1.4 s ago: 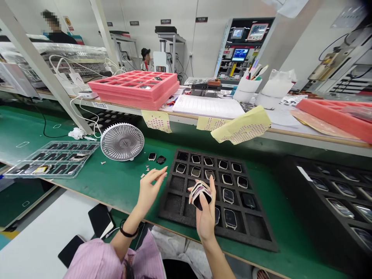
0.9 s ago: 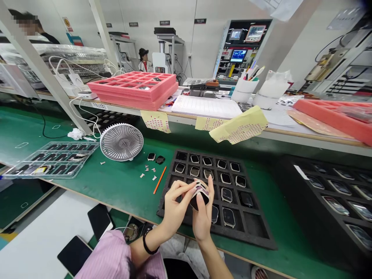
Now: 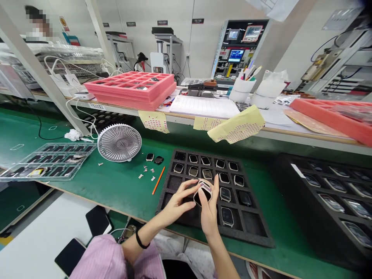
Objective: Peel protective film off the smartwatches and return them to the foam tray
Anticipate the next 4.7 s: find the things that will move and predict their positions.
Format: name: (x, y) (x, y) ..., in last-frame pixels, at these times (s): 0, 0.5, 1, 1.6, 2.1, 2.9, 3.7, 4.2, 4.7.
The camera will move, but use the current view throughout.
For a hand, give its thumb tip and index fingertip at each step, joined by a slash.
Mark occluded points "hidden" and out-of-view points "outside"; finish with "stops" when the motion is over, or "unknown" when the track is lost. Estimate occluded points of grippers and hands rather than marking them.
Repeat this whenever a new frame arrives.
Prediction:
silver smartwatch: (202, 197) (194, 200) (190, 205) (175, 186) (176, 188) (175, 182) (178, 171) (176, 174) (176, 173)
purple smartwatch: (204, 191) (197, 199) (194, 205) (200, 199) (202, 200) (196, 195) (193, 172) (191, 177) (191, 177)
silver smartwatch: (205, 187) (202, 196) (198, 205) (205, 201) (206, 202) (200, 197) (197, 173) (194, 177) (195, 178)
silver smartwatch: (205, 183) (203, 194) (202, 206) (210, 203) (211, 203) (205, 198) (202, 174) (199, 178) (199, 179)
left hand: (193, 204)/(201, 187) (188, 200)/(202, 190) (199, 216)/(205, 195) (191, 195)/(186, 180) (181, 187)/(186, 177) (178, 182)/(182, 178) (180, 174)/(183, 173) (178, 177)/(182, 176) (178, 177)/(182, 176)
right hand: (201, 190)/(216, 176) (186, 198)/(206, 177) (193, 203)/(189, 195) (201, 198)/(199, 189) (200, 200)/(199, 190) (191, 198)/(192, 186) (191, 177)/(192, 167) (188, 182)/(188, 172) (190, 182)/(189, 172)

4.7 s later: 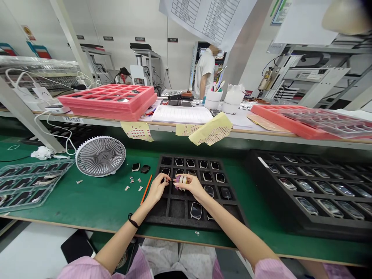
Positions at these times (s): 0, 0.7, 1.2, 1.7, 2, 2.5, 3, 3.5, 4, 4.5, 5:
purple smartwatch: (177, 181) (178, 181) (180, 183) (176, 186) (168, 185) (158, 202) stops
silver smartwatch: (181, 181) (182, 181) (185, 183) (180, 186) (177, 188) stops
silver smartwatch: (185, 181) (186, 181) (188, 183) (194, 184) (191, 185) (192, 188) stops
silver smartwatch: (196, 211) (196, 211) (196, 211) (196, 211) (196, 211) (196, 211) (196, 211) (198, 211) (216, 208) (213, 195) (214, 197)
left hand: (166, 183)/(170, 182) (167, 184)/(170, 184) (178, 193)/(182, 176) (178, 193)/(180, 180) (174, 192)/(174, 179) (159, 195)/(163, 184) (174, 196)/(178, 188) (195, 218)/(201, 209) (216, 215)/(218, 205) (213, 194)/(213, 191) (211, 196)/(214, 191)
right hand: (176, 186)/(176, 176) (177, 185)/(176, 176) (179, 187)/(177, 178) (188, 177)/(186, 175) (187, 183)/(183, 180) (189, 184)/(184, 180) (201, 188)/(198, 176) (218, 193)/(217, 184) (223, 193)/(221, 186) (216, 206)/(214, 193) (217, 205)/(214, 194)

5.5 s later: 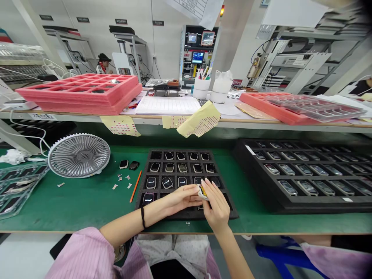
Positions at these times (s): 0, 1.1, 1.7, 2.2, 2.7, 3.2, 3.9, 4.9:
silver smartwatch: (203, 192) (204, 192) (202, 200) (202, 200) (202, 199) (174, 195) (177, 194) (175, 201)
silver smartwatch: hidden hidden hidden hidden (205, 204) (176, 193) (172, 197) (170, 205)
left hand: (200, 189)/(203, 190) (201, 189)/(204, 189) (203, 206)/(208, 196) (204, 204)/(209, 198) (204, 209)/(209, 193) (177, 204)/(179, 186) (129, 178)/(129, 179) (163, 209)/(166, 212)
right hand: (204, 196)/(203, 185) (206, 195)/(203, 190) (223, 197)/(229, 188) (229, 200)/(225, 193) (227, 195)/(221, 188) (174, 191)/(171, 184) (176, 189)/(171, 183) (171, 195)/(165, 190)

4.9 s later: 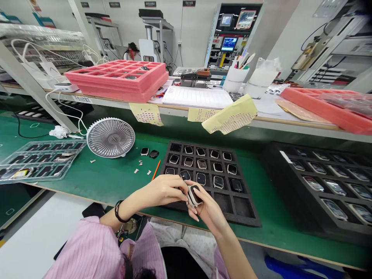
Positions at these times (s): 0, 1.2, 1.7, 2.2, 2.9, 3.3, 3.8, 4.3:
silver smartwatch: (196, 195) (193, 202) (196, 206) (198, 207) (197, 204) stops
silver smartwatch: (192, 198) (189, 204) (191, 209) (194, 210) (192, 207) stops
right hand: (194, 188)/(186, 182) (191, 195)/(183, 185) (194, 200)/(185, 189) (197, 200)/(187, 191) (196, 197)/(188, 188) stops

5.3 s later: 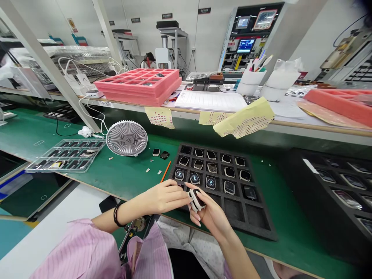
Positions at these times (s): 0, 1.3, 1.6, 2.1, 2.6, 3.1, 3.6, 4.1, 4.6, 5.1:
silver smartwatch: (198, 198) (185, 213) (189, 200) (192, 202) (195, 208) (194, 202) (193, 192) stops
silver smartwatch: (195, 201) (182, 220) (186, 204) (196, 199) (200, 207) (199, 201) (198, 192) stops
orange pry stick: (166, 171) (166, 171) (166, 171) (166, 171) (166, 171) (166, 171) (165, 173) (162, 173) (155, 172) (155, 174)
left hand: (182, 203)/(191, 202) (180, 216)/(184, 209) (187, 213)/(192, 192) (190, 208)/(198, 193) (194, 217)/(206, 197) (192, 216)/(202, 190) (159, 180)/(159, 180) (154, 178)/(155, 180) (153, 172)/(154, 172) (152, 172)/(154, 170)
right hand: (196, 191)/(185, 183) (181, 206)/(174, 199) (186, 197)/(189, 178) (192, 201)/(192, 179) (192, 218)/(187, 198) (191, 209)/(189, 192) (190, 200)/(191, 186) stops

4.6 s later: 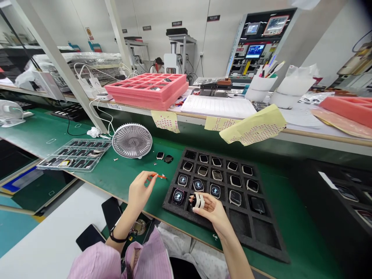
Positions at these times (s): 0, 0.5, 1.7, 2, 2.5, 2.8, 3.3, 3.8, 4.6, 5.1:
silver smartwatch: (202, 201) (202, 202) (202, 201) (202, 201) (203, 201) (203, 202) (217, 202) (213, 212) stops
orange pry stick: (158, 176) (158, 178) (160, 185) (160, 184) (159, 177) (166, 183) (176, 191) (165, 170) (151, 177) (171, 172)
black smartwatch: (190, 154) (190, 154) (190, 154) (190, 154) (190, 154) (190, 154) (190, 154) (190, 154) (188, 152) (176, 165)
left hand: (156, 176)/(157, 176) (155, 176)/(157, 174) (159, 180)/(161, 173) (160, 180)/(162, 171) (159, 179)/(163, 172) (196, 212)/(199, 191) (198, 213)/(200, 197) (165, 172)/(172, 171) (154, 178)/(160, 173) (173, 173)/(174, 182)
right hand: (194, 209)/(194, 194) (194, 210)/(194, 195) (194, 210)/(195, 195) (194, 209)/(194, 195) (194, 209)/(195, 194) (196, 208)/(197, 194) (219, 197)/(211, 191) (217, 195)/(215, 186) (187, 153)/(187, 150) (171, 159)/(176, 163)

